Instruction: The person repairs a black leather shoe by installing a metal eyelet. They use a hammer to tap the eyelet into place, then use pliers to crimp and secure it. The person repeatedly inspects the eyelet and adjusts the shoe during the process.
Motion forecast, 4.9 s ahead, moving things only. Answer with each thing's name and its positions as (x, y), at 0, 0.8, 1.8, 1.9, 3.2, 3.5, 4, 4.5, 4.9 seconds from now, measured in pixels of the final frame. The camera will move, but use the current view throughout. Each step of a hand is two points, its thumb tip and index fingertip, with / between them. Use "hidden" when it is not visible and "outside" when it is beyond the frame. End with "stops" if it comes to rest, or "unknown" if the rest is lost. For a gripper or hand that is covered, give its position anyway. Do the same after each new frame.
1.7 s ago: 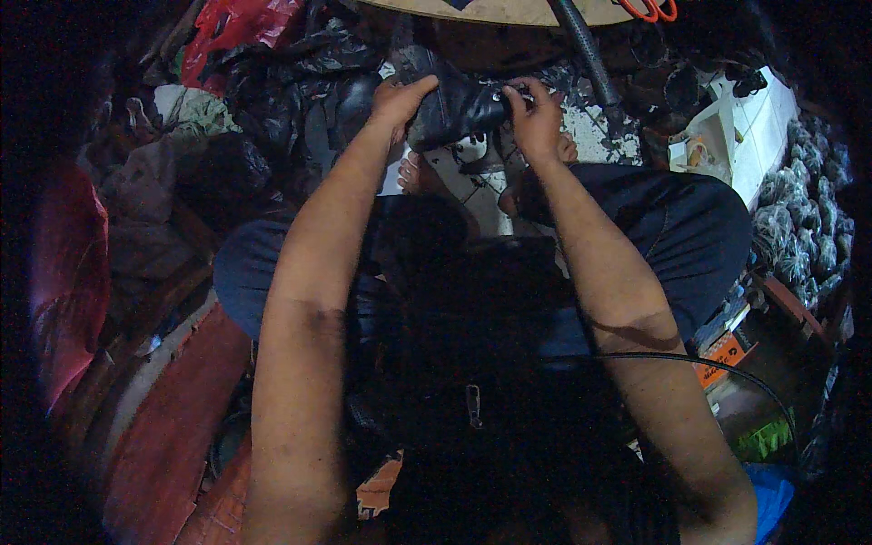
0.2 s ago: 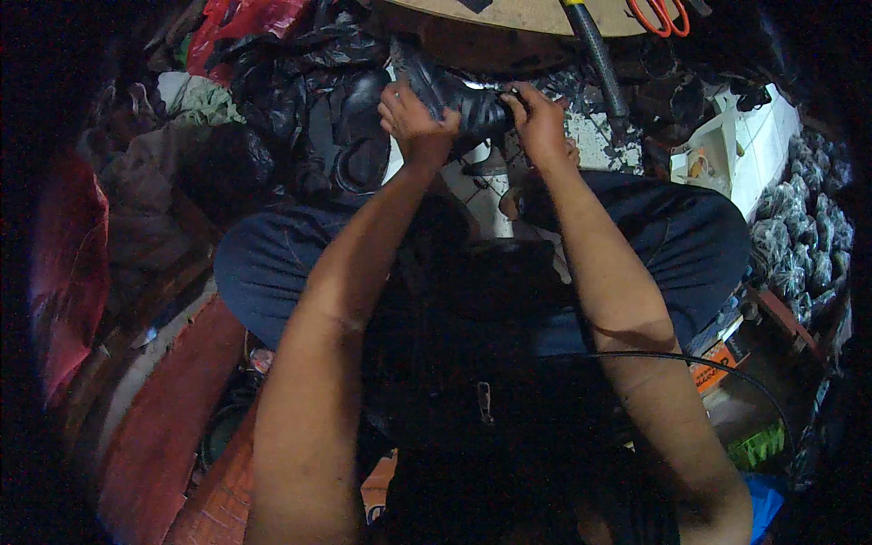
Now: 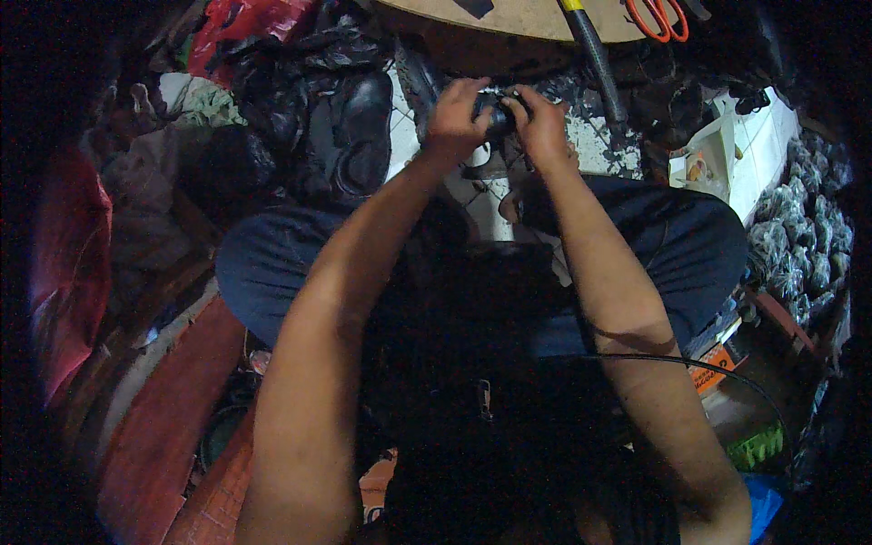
yellow-handled hammer: (587, 38) (587, 38) (580, 131) (579, 131) (579, 129) (581, 110) (569, 114) stops
small metal punch rod: hidden (503, 101) (497, 93) (498, 93) (502, 103) (482, 92) (497, 86) (538, 134) (533, 136)
left hand: (487, 109)/(486, 79) (507, 109)/(501, 100) (498, 113)/(496, 93) (498, 114)/(496, 93) (502, 112)/(499, 101) (496, 94)/(487, 89) (498, 104)/(491, 91) (463, 116)/(416, 85) (460, 123)/(411, 113)
right hand: (507, 100)/(512, 89) (576, 61)/(603, 29) (587, 149)/(594, 142) (587, 149)/(593, 142) (589, 145)/(597, 147) (581, 125)/(594, 133) (533, 108)/(555, 85) (549, 113)/(542, 121) (543, 122)/(535, 127)

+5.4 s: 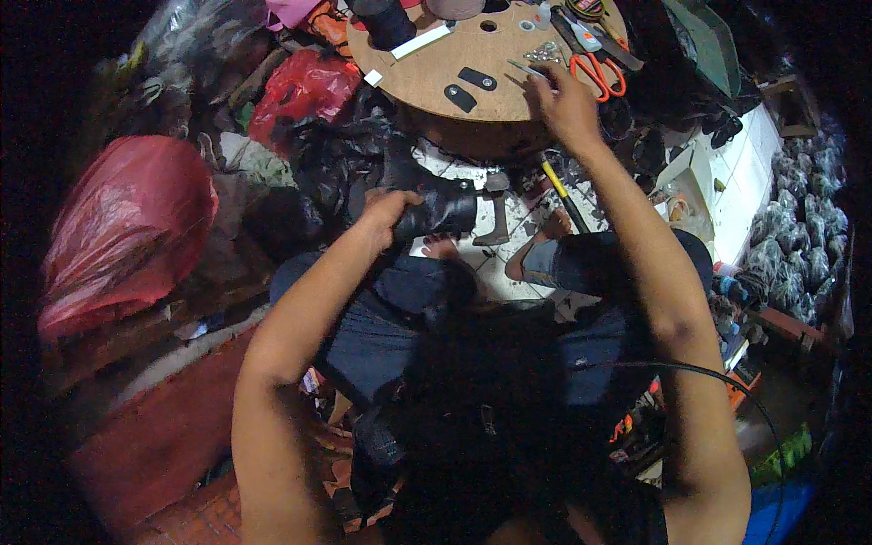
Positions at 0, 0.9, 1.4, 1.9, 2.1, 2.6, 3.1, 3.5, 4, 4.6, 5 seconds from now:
black leather boot: (422, 195) (366, 269) (381, 304) (386, 311) (390, 312) (407, 332) (405, 326) (415, 299) (417, 422) (416, 380) (418, 377)
left hand: (418, 200)/(413, 196) (382, 342)/(296, 257) (403, 376)/(306, 293) (401, 369)/(305, 294) (402, 371)/(314, 296) (409, 376)/(353, 299) (411, 368)/(354, 299) (410, 357)/(352, 306) (411, 410)/(413, 316) (407, 315)/(413, 290) (413, 305)/(423, 290)
right hand: (532, 81)/(532, 71) (535, 305)/(513, 291) (529, 323)/(510, 320) (520, 331)/(483, 338) (525, 336)/(481, 337) (525, 341)/(480, 349) (524, 348)/(480, 347) (522, 321)/(508, 291) (451, 391)/(447, 348) (424, 331)/(420, 281) (426, 327)/(424, 283)

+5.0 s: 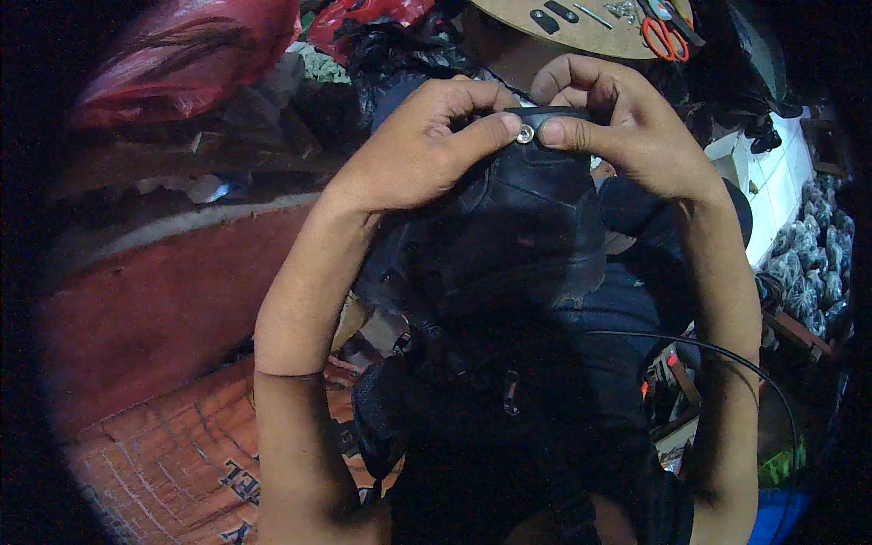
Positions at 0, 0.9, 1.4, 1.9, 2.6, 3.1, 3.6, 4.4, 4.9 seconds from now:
left hand: (520, 126)/(521, 128) (516, 144)/(524, 125) (514, 140)/(530, 132) (512, 129)/(534, 132) (520, 147)/(532, 135) (524, 165)/(529, 143) (521, 163)/(529, 141) (519, 160)/(520, 150) (518, 162)/(522, 148)

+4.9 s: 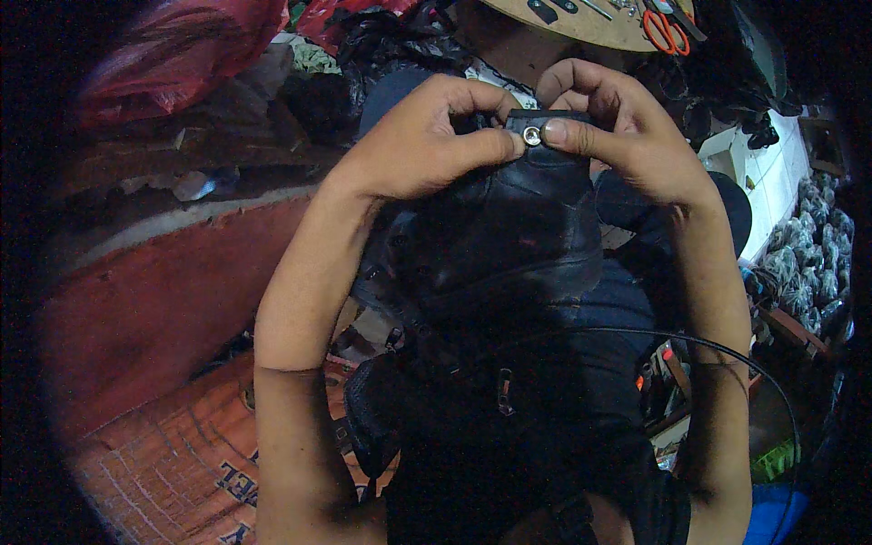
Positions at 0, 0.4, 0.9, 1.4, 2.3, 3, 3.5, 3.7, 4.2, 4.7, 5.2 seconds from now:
black leather boot: (501, 221) (503, 221) (512, 228) (510, 235) (521, 244) (504, 224) (497, 225) (496, 226) (506, 203) (503, 196) (512, 218)
black leather snap tab: (542, 11) (542, 11) (542, 11) (542, 11) (542, 11) (542, 11) (542, 11) (542, 11) (542, 11) (546, 7) (583, 152)
left hand: (520, 156)/(523, 141) (522, 158)/(520, 138) (534, 155)/(517, 146) (528, 159)/(517, 147) (529, 174)/(520, 145) (483, 147)/(513, 99) (482, 151)/(520, 106) (487, 154)/(520, 113) (483, 153)/(506, 120) (505, 154)/(508, 117) (537, 145)/(529, 123)
right hand: (541, 137)/(539, 107) (545, 153)/(546, 104) (551, 164)/(559, 112) (547, 172)/(559, 118) (560, 167)/(566, 121) (554, 167)/(563, 151) (548, 160)/(566, 158) (546, 161)/(563, 156) (549, 19)/(565, 2) (549, 7)/(555, 10) (592, 165)/(595, 144)

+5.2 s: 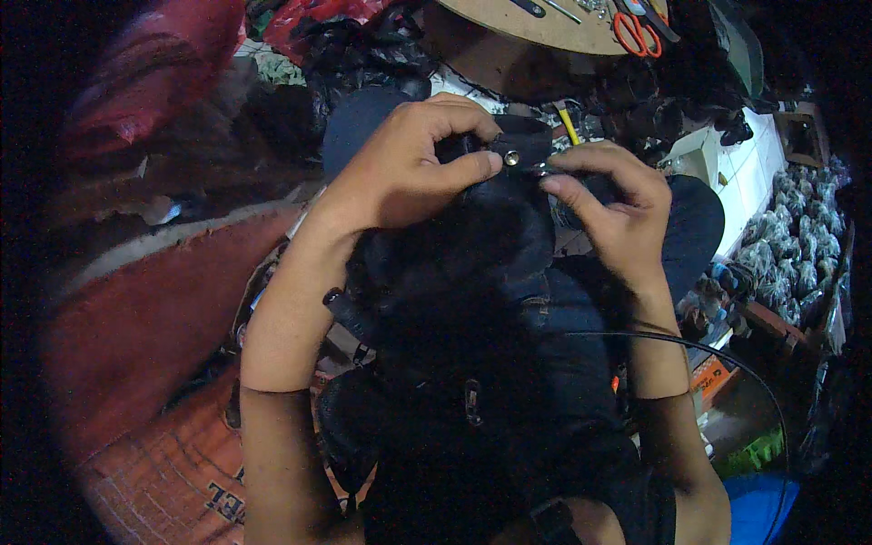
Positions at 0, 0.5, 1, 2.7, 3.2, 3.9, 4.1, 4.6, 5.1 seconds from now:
black leather boot: (470, 238) (474, 267) (494, 263) (465, 225) (447, 228) (457, 221) (475, 229) (514, 258) (514, 258)
black leather snap tab: (540, 170) (539, 201) (549, 231) (562, 15) outside stops
round shoe polish tin: outside outside outside outside outside outside outside (675, 118) (587, 53)
round polish tin lid: outside outside outside outside outside outside outside (675, 116) (581, 54)
left hand: (494, 164)/(486, 139) (503, 195)/(509, 177) (521, 249)/(528, 212) (482, 182)/(474, 160) (459, 181)/(451, 156) (454, 160)/(459, 137) (498, 169)/(501, 151) (621, 182)/(606, 120) (610, 78)/(576, 24)
right hand: (551, 181)/(554, 159) (545, 208)/(550, 187) (554, 232)/(564, 217) (562, 16)/(562, 16) outside outside outside (668, 109)/(660, 60) (605, 31)/(586, 28)

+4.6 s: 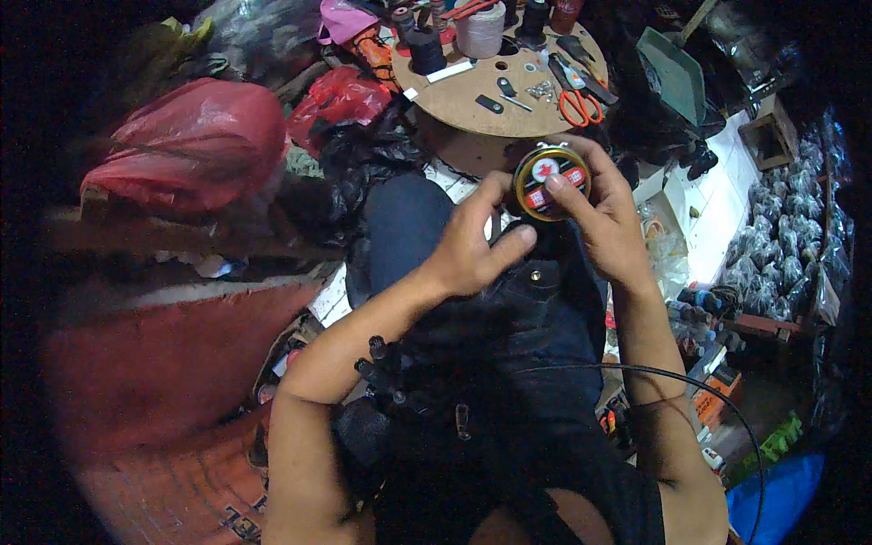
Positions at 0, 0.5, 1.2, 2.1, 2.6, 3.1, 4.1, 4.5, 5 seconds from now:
round shoe polish tin: (552, 184) (509, 152) (462, 102) (475, 100) stops
round polish tin lid: (552, 183) (508, 152) (461, 102) (434, 106) (441, 111) stops
wooden brush with red tip: (576, 52) (576, 52) (576, 52) (576, 52) (584, 56) (637, 56) (513, 68) (471, 68) (600, 91)
left hand: (534, 233)/(523, 195) (532, 163)/(509, 126) (477, 118)/(453, 89) (452, 122)/(425, 94) (454, 128)/(429, 96) (456, 129)/(430, 95) (483, 177)/(487, 162) (480, 194)/(487, 180) (522, 238)/(523, 231)
right hand: (548, 179)/(551, 144) (526, 128)/(517, 127) (521, 95)/(524, 93) (516, 95)/(521, 92) (588, 69)/(604, 72) (631, 55)/(644, 60) (498, 98)/(510, 88) (466, 89)/(479, 82) (573, 98)/(575, 95)

